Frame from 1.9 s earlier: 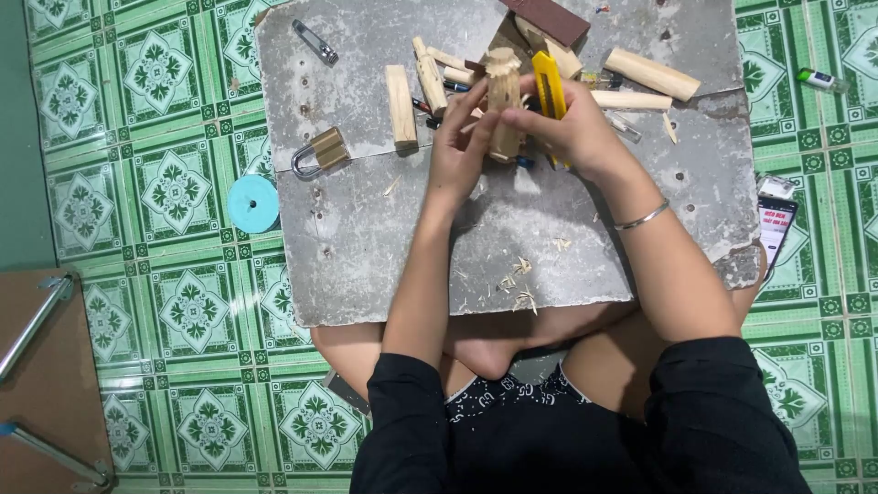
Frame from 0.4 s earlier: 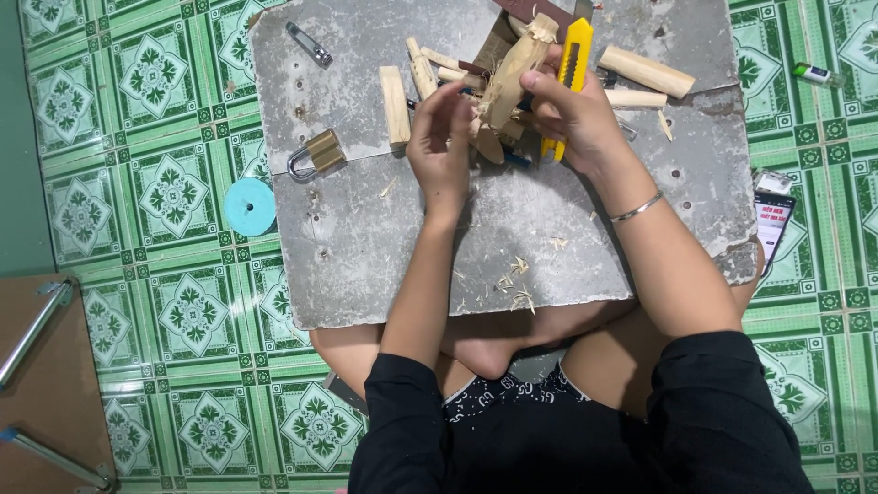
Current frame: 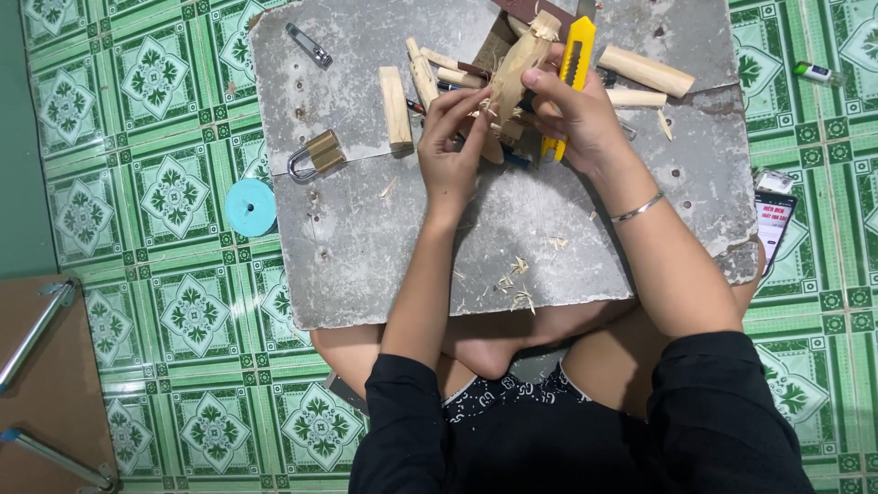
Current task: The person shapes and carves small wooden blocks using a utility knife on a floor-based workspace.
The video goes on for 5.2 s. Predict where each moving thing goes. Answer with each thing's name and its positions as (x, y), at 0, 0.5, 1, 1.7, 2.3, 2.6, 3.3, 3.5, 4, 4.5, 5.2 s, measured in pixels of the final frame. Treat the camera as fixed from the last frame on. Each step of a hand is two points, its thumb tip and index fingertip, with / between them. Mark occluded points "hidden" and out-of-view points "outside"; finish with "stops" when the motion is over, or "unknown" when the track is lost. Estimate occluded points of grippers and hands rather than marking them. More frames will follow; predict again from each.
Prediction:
partly carved wooden block: (520, 70) (512, 74) (507, 83) (500, 81) (498, 96) (522, 124) (476, 85) (490, 93) (503, 133) (467, 97) (468, 95)
yellow utility knife: (569, 82) (568, 83) (559, 91) (562, 84) (572, 79) (571, 83) (576, 83) (571, 85) (560, 90) (526, 119) (522, 119)
left hand: (491, 115)/(489, 92) (463, 100)/(468, 93) (481, 108)/(477, 98) (494, 115)/(450, 62) (499, 129)/(483, 82) (461, 126)/(498, 96) (463, 111)/(454, 85) (483, 123)/(472, 92) (484, 124)/(518, 108) (493, 139)/(452, 73) (498, 133)/(452, 74)
right hand: (532, 80)/(540, 50) (526, 84)/(545, 79) (511, 103)/(531, 75) (517, 94)/(525, 52) (524, 80)/(532, 50) (533, 90)/(522, 62) (555, 71)/(525, 56) (533, 88)/(532, 66) (524, 114)/(515, 97) (510, 132)/(509, 103) (506, 127)/(505, 101)

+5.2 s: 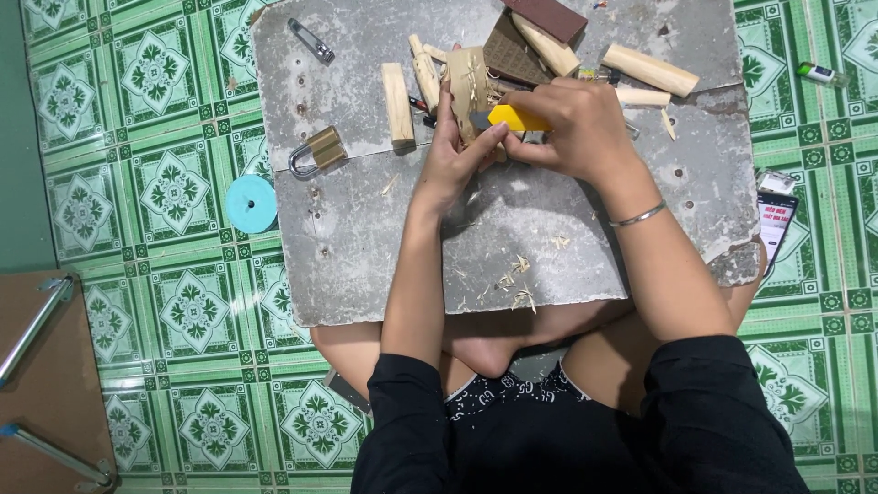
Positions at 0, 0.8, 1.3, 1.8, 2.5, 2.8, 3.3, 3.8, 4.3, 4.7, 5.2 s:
left hand: (499, 133)/(454, 72) (503, 131)/(461, 60) (502, 141)/(445, 56) (505, 143)/(457, 49) (503, 139)/(467, 57) (503, 138)/(466, 56) (504, 136)/(462, 55) (504, 141)/(447, 47) (501, 128)/(463, 51) stops
right hand: (508, 127)/(507, 100) (509, 128)/(509, 100) (509, 135)/(507, 103) (509, 141)/(507, 105) (508, 142)/(527, 126) (510, 142)/(525, 125) (512, 141)/(523, 121) (506, 142)/(516, 112) (511, 133)/(520, 108) stops

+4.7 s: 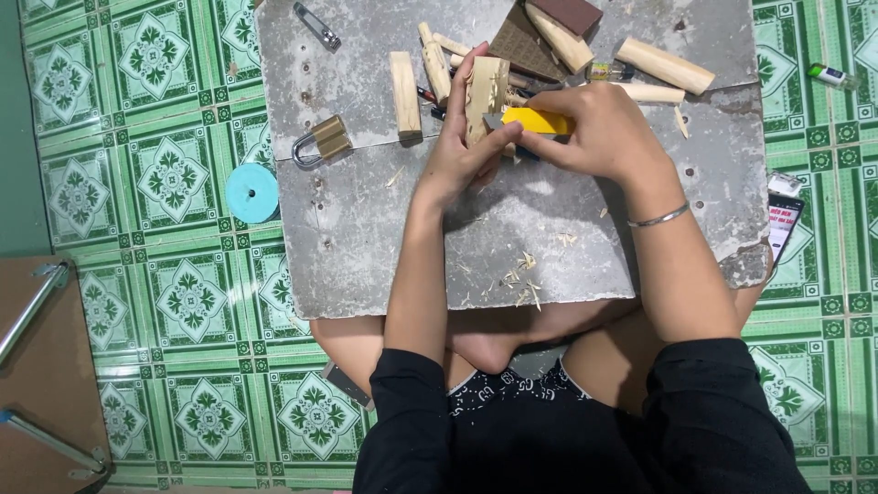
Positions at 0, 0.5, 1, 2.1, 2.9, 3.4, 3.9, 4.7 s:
partly carved wooden block: (486, 102) (484, 103) (483, 100) (481, 103) (482, 98) (486, 118) (482, 131) (472, 118)
yellow utility knife: (538, 121) (539, 120) (540, 122) (540, 120) (548, 109) (578, 74) (577, 75) (556, 96)
left hand: (520, 133)/(476, 43) (521, 133)/(478, 45) (521, 133)/(468, 40) (521, 126)/(475, 48) (497, 123)/(474, 60) (470, 110)/(509, 63) (476, 121)/(500, 73) (471, 116)/(479, 60)
right hand: (524, 138)/(533, 107) (526, 135)/(533, 101) (524, 139)/(532, 105) (523, 134)/(534, 103) (523, 127)/(539, 95) (551, 78)/(549, 77) (552, 79)/(547, 82) (527, 112)/(536, 91)

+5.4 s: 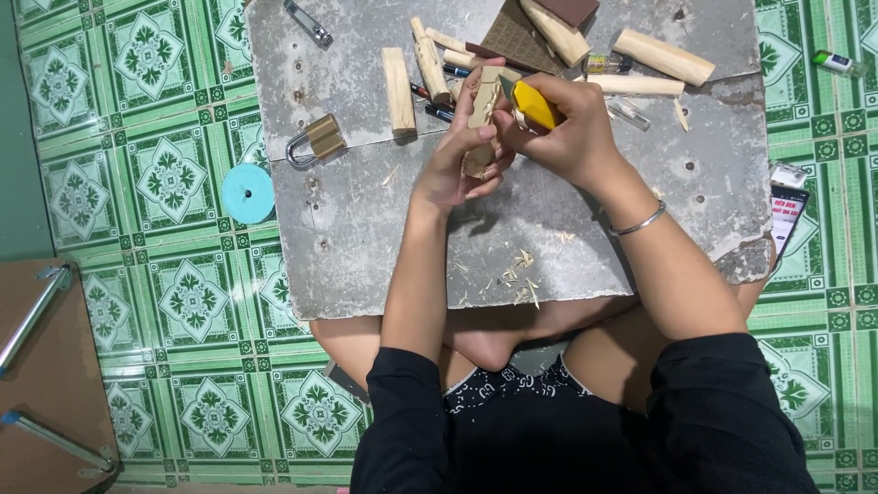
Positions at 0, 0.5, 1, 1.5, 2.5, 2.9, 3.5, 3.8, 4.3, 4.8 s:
partly carved wooden block: (481, 121) (482, 111) (480, 101) (481, 103) (477, 103) (478, 102) (460, 100) (447, 83) (404, 87) (410, 89)
yellow utility knife: (535, 106) (604, 48) (529, 118) (531, 121) (527, 121) (532, 123) (575, 42) (546, 40) (480, 80) (473, 85)
left hand: (490, 134)/(489, 58) (464, 109)/(491, 58) (507, 137)/(472, 41) (511, 138)/(470, 46) (517, 136)/(472, 43) (518, 144)/(466, 41) (462, 107)/(448, 39) (472, 94)/(426, 39) (445, 84)/(379, 47) (434, 90)/(387, 67)
right hand: (499, 121)/(505, 109) (537, 65)/(572, 63) (514, 133)/(522, 101) (519, 137)/(521, 105) (522, 135)/(517, 101) (520, 139)/(523, 100) (581, 28)/outside (552, 75)/(539, 44) (512, 100)/(517, 87) (507, 110)/(496, 93)

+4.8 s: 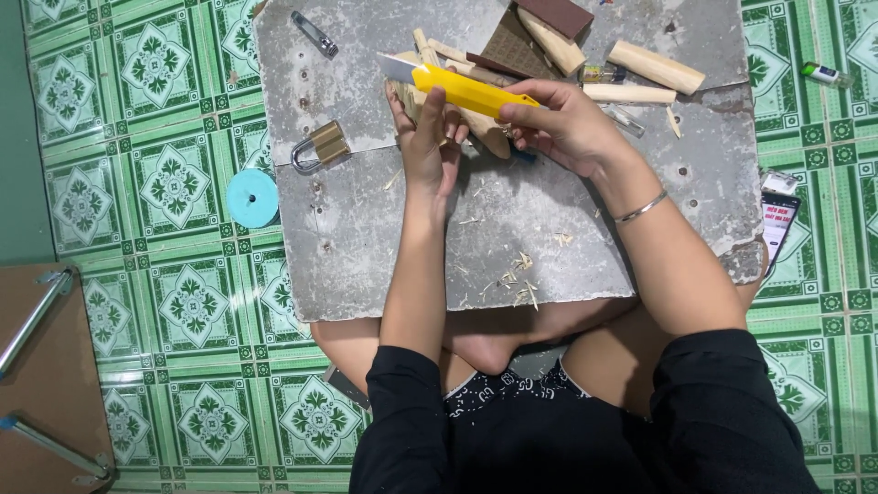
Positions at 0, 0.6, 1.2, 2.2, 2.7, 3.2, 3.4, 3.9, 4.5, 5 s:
partly carved wooden block: (413, 96) (432, 102) (462, 94) stops
yellow utility knife: (473, 92) (473, 125) (513, 115) (516, 111) (519, 114) (519, 111) (519, 109) (517, 108) (517, 107) (525, 105)
left hand: (436, 96)/(391, 75) (460, 114)/(420, 50) (500, 139)/(445, 40) (505, 124)/(457, 40) (508, 129)/(451, 39) (509, 126)/(455, 45) (506, 121)/(454, 43) (505, 119)/(453, 44) (503, 115)/(452, 44) (510, 119)/(452, 42)
right hand: (506, 115)/(496, 99) (498, 172)/(464, 123) (510, 132)/(518, 100) (513, 125)/(518, 94) (514, 128)/(520, 93) (513, 124)/(520, 92) (513, 121)/(520, 91) (507, 120)/(518, 90) (505, 118)/(515, 88) (516, 117)/(528, 87)

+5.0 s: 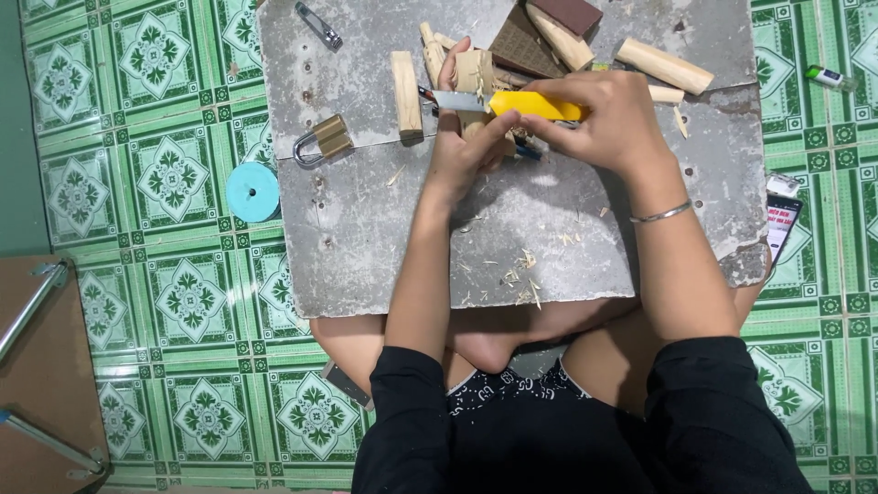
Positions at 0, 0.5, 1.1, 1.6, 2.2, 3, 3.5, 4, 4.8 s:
partly carved wooden block: (473, 95) (470, 91) (471, 89) (468, 89) (467, 90) (465, 88) (468, 88) (475, 92) (500, 93)
yellow utility knife: (531, 106) (531, 107) (521, 107) (522, 105) (522, 103) (518, 100) (523, 99) (533, 99) (558, 69)
left hand: (516, 119)/(458, 39) (499, 122)/(462, 41) (498, 117)/(459, 38) (500, 114)/(455, 41) (501, 111)/(455, 43) (494, 106)/(490, 88) (504, 103)/(449, 38) (519, 112)/(456, 38) (525, 135)/(470, 38)
right hand: (522, 117)/(535, 87) (519, 118)/(537, 87) (513, 118)/(534, 85) (512, 113)/(533, 82) (512, 110)/(533, 80) (512, 107)/(533, 78) (515, 109)/(534, 83) (528, 112)/(527, 104) (521, 101)/(533, 83)

